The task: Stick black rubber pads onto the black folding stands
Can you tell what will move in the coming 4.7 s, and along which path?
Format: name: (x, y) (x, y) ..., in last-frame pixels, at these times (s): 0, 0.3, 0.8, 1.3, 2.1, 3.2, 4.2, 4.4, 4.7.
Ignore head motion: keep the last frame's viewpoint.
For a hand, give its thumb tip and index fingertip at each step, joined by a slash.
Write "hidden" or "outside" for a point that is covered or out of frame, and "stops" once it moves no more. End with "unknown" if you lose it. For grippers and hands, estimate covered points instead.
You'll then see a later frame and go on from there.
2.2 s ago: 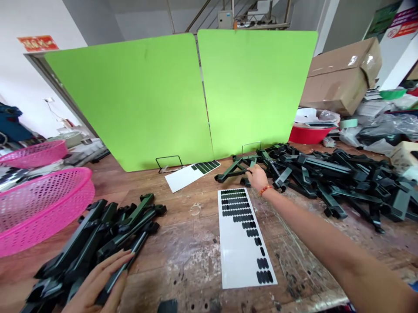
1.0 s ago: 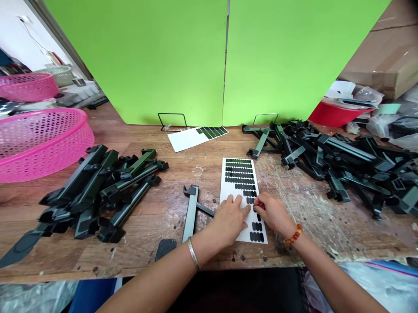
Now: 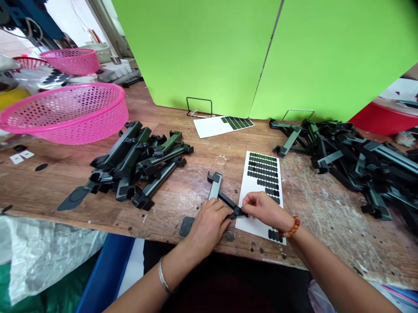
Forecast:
black folding stand: (216, 197) (216, 196) (216, 197) (216, 196) (212, 205) (212, 205) (222, 209) stops
white sheet of oval black pads: (262, 193) (262, 193) (262, 193) (262, 193) (263, 192) (264, 192) (253, 192) stops
small black rubber pad: hidden hidden hidden hidden hidden (284, 200) (199, 205) (196, 206) (194, 209)
left hand: (229, 221)/(234, 216) (229, 221)/(234, 216) (229, 221)/(234, 217) (231, 220)/(239, 215) (265, 228)/(267, 214) (269, 225)/(267, 208) (191, 213)/(193, 207) stops
right hand: (246, 209)/(245, 211) (243, 209)/(242, 211) (242, 210)/(241, 212) (243, 209)/(240, 215) (282, 200)/(279, 203) (289, 199)/(289, 202) (205, 202)/(206, 206) (199, 202)/(201, 207) (197, 203)/(198, 208)

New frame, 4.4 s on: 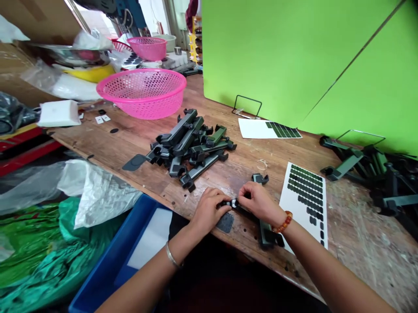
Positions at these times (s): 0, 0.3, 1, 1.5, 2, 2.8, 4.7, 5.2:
black folding stand: (258, 213) (258, 213) (259, 214) (258, 214) (258, 200) (242, 205) hidden (214, 129)
black folding stand: (345, 166) (345, 166) (345, 166) (345, 166) (345, 166) (345, 166) (356, 157) (341, 156)
left hand: (231, 208)/(233, 201) (230, 208)/(233, 202) (231, 207)/(232, 201) (231, 206)/(232, 201) (230, 207)/(233, 202) (225, 205)/(227, 187) unknown
right hand: (241, 198)/(242, 203) (238, 199)/(238, 204) (236, 200)/(237, 204) (239, 203)/(233, 206) (243, 220)/(233, 205) (263, 187)/(245, 173) (329, 170)/(340, 161) (325, 178)/(327, 166)

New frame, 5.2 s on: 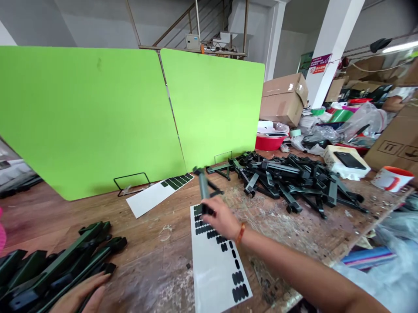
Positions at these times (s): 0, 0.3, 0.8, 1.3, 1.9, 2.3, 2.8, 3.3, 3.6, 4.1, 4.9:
black folding stand: (206, 191) (159, 277) (157, 311) outside (162, 291) stops
small black rubber pad: hidden hidden (225, 249) (227, 247) (199, 282) (191, 288) (187, 293) (189, 292) (191, 288) hidden hidden
right hand: (204, 218)/(200, 208) outside (232, 247)/(228, 249) (232, 246)/(229, 249) (203, 278)/(202, 277) (193, 285)/(197, 287) (190, 289)/(194, 290) (190, 290)/(194, 292) (195, 285)/(194, 292) (197, 290)/(191, 298) (204, 300)/(188, 290)

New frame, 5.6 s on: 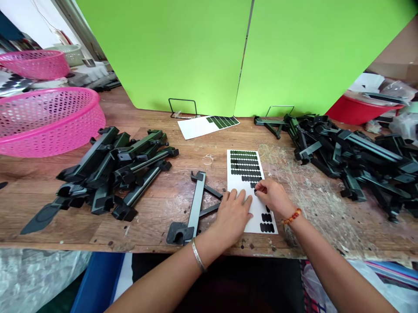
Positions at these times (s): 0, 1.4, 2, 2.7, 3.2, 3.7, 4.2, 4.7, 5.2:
black folding stand: (197, 206) (215, 219) (214, 220) (212, 216) (212, 205) (203, 205) (189, 203) (189, 210) (177, 215)
small black rubber pad: (255, 191) (181, 212) (179, 214) (179, 215) hidden hidden hidden hidden hidden
left hand: (252, 215)/(254, 199) (177, 220)/(178, 213) (177, 220)/(178, 214) (176, 219)/(177, 214) (176, 218)/(177, 214) (171, 219)/(174, 216) (173, 218)/(171, 193) (175, 221)/(172, 210) (176, 222)/(173, 213)
right hand: (260, 193)/(256, 192) (184, 212)/(184, 213) (182, 213)/(181, 214) (186, 216)/(182, 216) (193, 225)/(182, 214) (197, 224)/(190, 203) (200, 209)/(190, 212) (145, 202)/(152, 182) (156, 207)/(162, 184)

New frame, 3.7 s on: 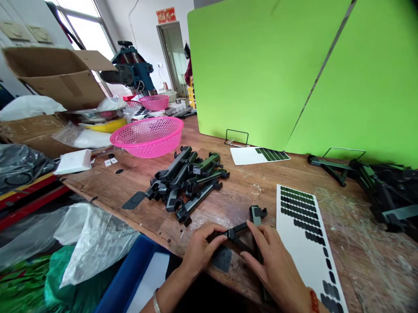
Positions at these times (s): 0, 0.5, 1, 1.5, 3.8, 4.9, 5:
black folding stand: (251, 233) (237, 226) (235, 233) (222, 233) (183, 163) stops
black folding stand: hidden hidden hidden hidden (405, 212) (274, 242) (271, 240)
left hand: (226, 236)/(228, 233) (228, 235)/(229, 210) (227, 239)/(225, 227) (227, 241)/(225, 230) (233, 227)/(228, 221) (234, 233)/(236, 229) (232, 232)/(235, 228)
right hand: (249, 252)/(244, 226) (258, 236)/(248, 236) (218, 211)/(218, 195) (220, 219)/(222, 199) (391, 216)/(389, 204) (280, 269)/(266, 260) (272, 266)/(262, 255)

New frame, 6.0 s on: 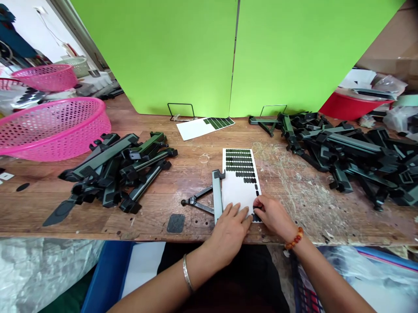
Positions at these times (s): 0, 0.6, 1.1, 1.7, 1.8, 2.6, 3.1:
small black rubber pad: (255, 208) (233, 197) (190, 200) (188, 202) (189, 202) (189, 203) hidden
left hand: (248, 230)/(255, 218) (214, 212)/(216, 203) (189, 208)/(189, 201) stops
right hand: (258, 209)/(255, 210) (235, 197)/(235, 193) (191, 196)/(194, 201) (190, 199)/(193, 204) (190, 199)/(193, 204) (193, 199)/(190, 205) (195, 215)/(194, 212)

